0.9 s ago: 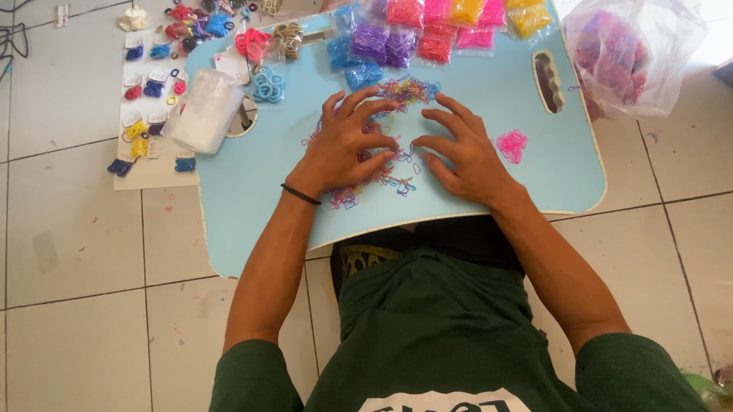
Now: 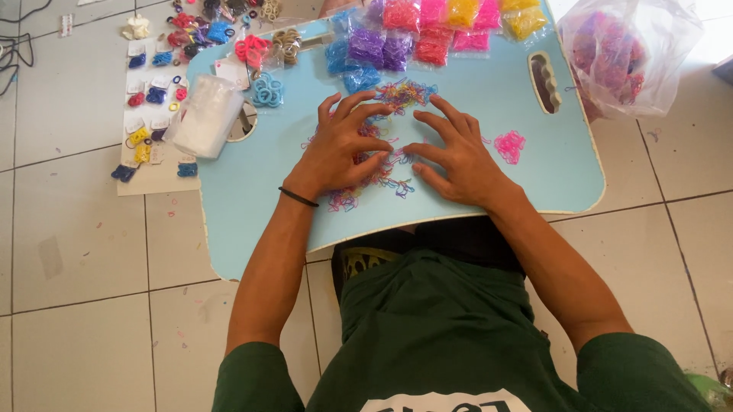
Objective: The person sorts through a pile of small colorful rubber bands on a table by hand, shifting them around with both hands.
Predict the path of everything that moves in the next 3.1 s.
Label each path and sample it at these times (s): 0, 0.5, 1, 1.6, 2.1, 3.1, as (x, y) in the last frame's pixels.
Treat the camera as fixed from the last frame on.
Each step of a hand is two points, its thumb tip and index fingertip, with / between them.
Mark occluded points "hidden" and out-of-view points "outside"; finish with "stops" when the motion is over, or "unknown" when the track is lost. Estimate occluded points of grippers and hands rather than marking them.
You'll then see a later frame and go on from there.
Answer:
left hand: (386, 155)/(390, 153) (389, 156)/(388, 156) (395, 163)/(393, 164) (397, 163)/(403, 150) (382, 136)/(382, 129) (374, 133)/(379, 127)
right hand: (415, 166)/(405, 152) (416, 164)/(404, 150) (417, 163)/(406, 154) (421, 163)/(409, 160) (417, 159)/(409, 145) (446, 171)/(438, 155)

